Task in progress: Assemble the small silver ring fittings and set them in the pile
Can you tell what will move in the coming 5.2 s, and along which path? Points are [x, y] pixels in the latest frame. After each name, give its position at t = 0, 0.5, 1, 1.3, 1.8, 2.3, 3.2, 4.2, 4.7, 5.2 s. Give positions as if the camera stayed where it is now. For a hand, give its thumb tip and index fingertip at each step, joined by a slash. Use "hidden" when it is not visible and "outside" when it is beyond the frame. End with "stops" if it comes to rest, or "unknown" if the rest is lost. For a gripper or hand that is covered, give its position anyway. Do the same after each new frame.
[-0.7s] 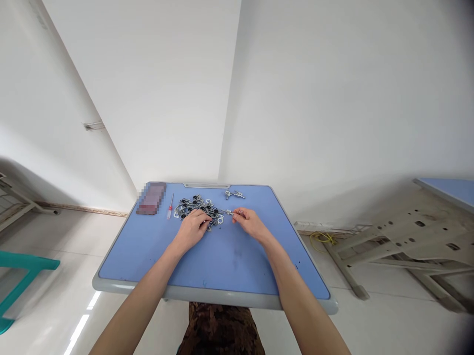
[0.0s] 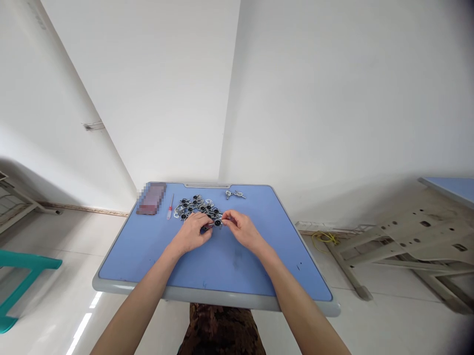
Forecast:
small silver metal clip: [240, 195] [240, 195] [240, 195] [240, 195] [240, 195] [240, 195] [239, 225] [240, 218] [235, 217] [228, 217]
silver and black ring fitting: [217, 223] [216, 232] [216, 232] [216, 232] [216, 232] [216, 232] [216, 232] [215, 250] [212, 244] [213, 240]
left hand: [209, 228]/[214, 229] [212, 228]/[214, 228] [203, 223]/[208, 223] [206, 225]/[209, 227] [203, 216]/[206, 217] [197, 214]/[203, 205] [197, 213]/[203, 205] [218, 258]/[215, 246] [215, 247]/[213, 242] [216, 246]/[213, 238]
right hand: [225, 220]/[223, 222] [227, 229]/[225, 233] [225, 230]/[224, 233] [223, 229]/[221, 231] [223, 224]/[219, 224] [238, 208]/[237, 205] [239, 227]/[238, 224] [238, 202]/[232, 204] [233, 211]/[231, 217] [225, 220]/[223, 218]

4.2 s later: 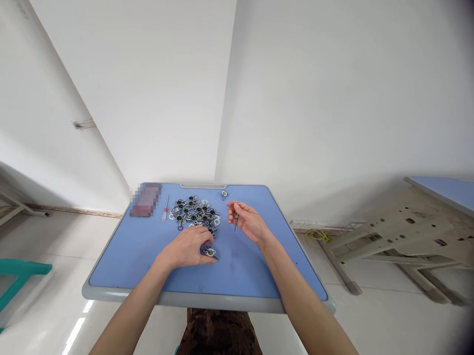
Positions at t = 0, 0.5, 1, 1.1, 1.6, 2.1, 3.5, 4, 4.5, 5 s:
small silver metal clip: [236, 220] [231, 219] [224, 219] [225, 219] [223, 219] [219, 223] [219, 223] hidden hidden hidden
silver and black ring fitting: [210, 252] [208, 247] [209, 241] stops
left hand: [214, 260]/[210, 248] [210, 249]/[209, 244] stops
right hand: [234, 203]/[228, 205] [229, 213]/[227, 219] [221, 222]/[218, 220] [220, 222]/[218, 215] [221, 222]/[217, 213] [219, 227]/[212, 219] [216, 225]/[213, 216] [220, 224]/[212, 219] [219, 223]/[211, 213] [218, 224]/[212, 210]

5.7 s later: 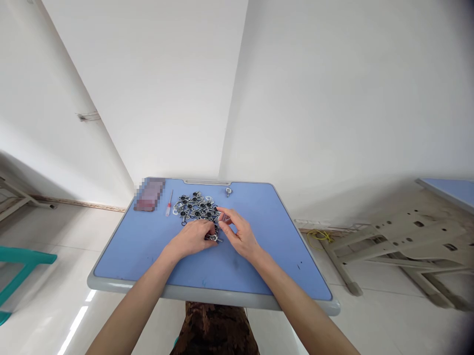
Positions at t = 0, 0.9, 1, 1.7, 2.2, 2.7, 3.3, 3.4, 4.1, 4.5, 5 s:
right hand: [222, 222]/[216, 209] [222, 224]/[220, 211] [219, 227]/[215, 216] [217, 230]/[209, 219] [214, 229]/[206, 221] [216, 229]/[208, 222] [218, 230]/[208, 222] [216, 230]/[208, 223] [218, 225]/[211, 215] stops

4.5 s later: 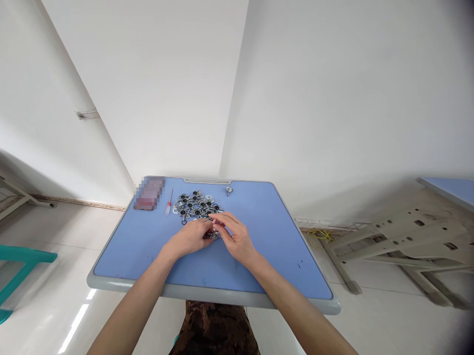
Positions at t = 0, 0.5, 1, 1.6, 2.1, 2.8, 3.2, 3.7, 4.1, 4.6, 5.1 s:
right hand: [219, 225]/[210, 216] [220, 224]/[210, 212] [219, 224]/[212, 215] [219, 225]/[215, 219] [218, 226]/[213, 214] [217, 227]/[209, 214] [217, 228]/[208, 214] [216, 227]/[212, 218] [216, 227]/[211, 216] [219, 224]/[211, 215] [229, 214]/[224, 211]

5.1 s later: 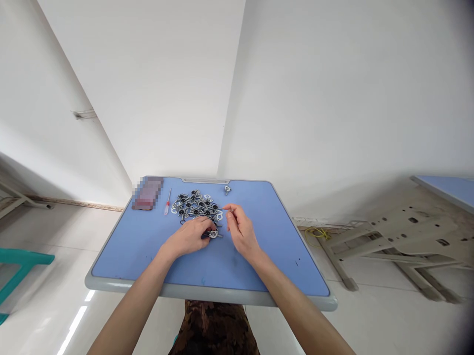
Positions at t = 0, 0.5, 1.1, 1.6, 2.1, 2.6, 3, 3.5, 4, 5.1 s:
left hand: [206, 236]/[214, 233] [209, 233]/[212, 235] [210, 233]/[212, 236] [209, 232]/[211, 236] [209, 233]/[211, 237] [209, 233]/[211, 236] [205, 226]/[207, 229] [204, 229]/[209, 229] [211, 234]/[215, 233] [202, 231]/[206, 230]
right hand: [228, 214]/[223, 211] [221, 231]/[218, 233] [222, 229]/[220, 233] [221, 228]/[220, 233] [223, 224]/[223, 226] [217, 238]/[218, 231] [218, 234]/[218, 231] [220, 235]/[216, 231] [220, 236]/[217, 233] [226, 234]/[223, 234]

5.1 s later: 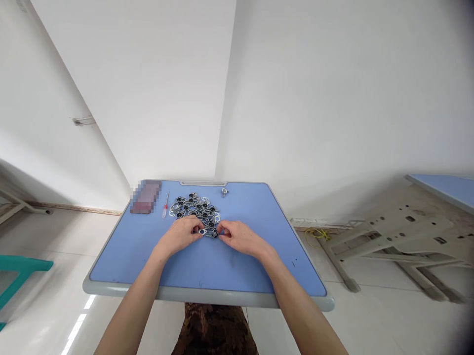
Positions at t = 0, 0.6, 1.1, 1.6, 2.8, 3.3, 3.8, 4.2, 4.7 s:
left hand: [199, 233]/[203, 232] [206, 229]/[212, 226] [210, 230]/[211, 233] [212, 229]/[211, 232] [210, 229]/[211, 231] [210, 228]/[213, 232] [204, 220]/[205, 222] [206, 222]/[208, 225] [209, 226]/[212, 229]
right hand: [223, 235]/[220, 236] [224, 226]/[219, 226] [221, 229]/[220, 233] [218, 229]/[218, 232] [217, 227]/[217, 232] [218, 227]/[217, 231] [220, 229]/[220, 234] [217, 230]/[220, 234] [214, 229]/[215, 233]

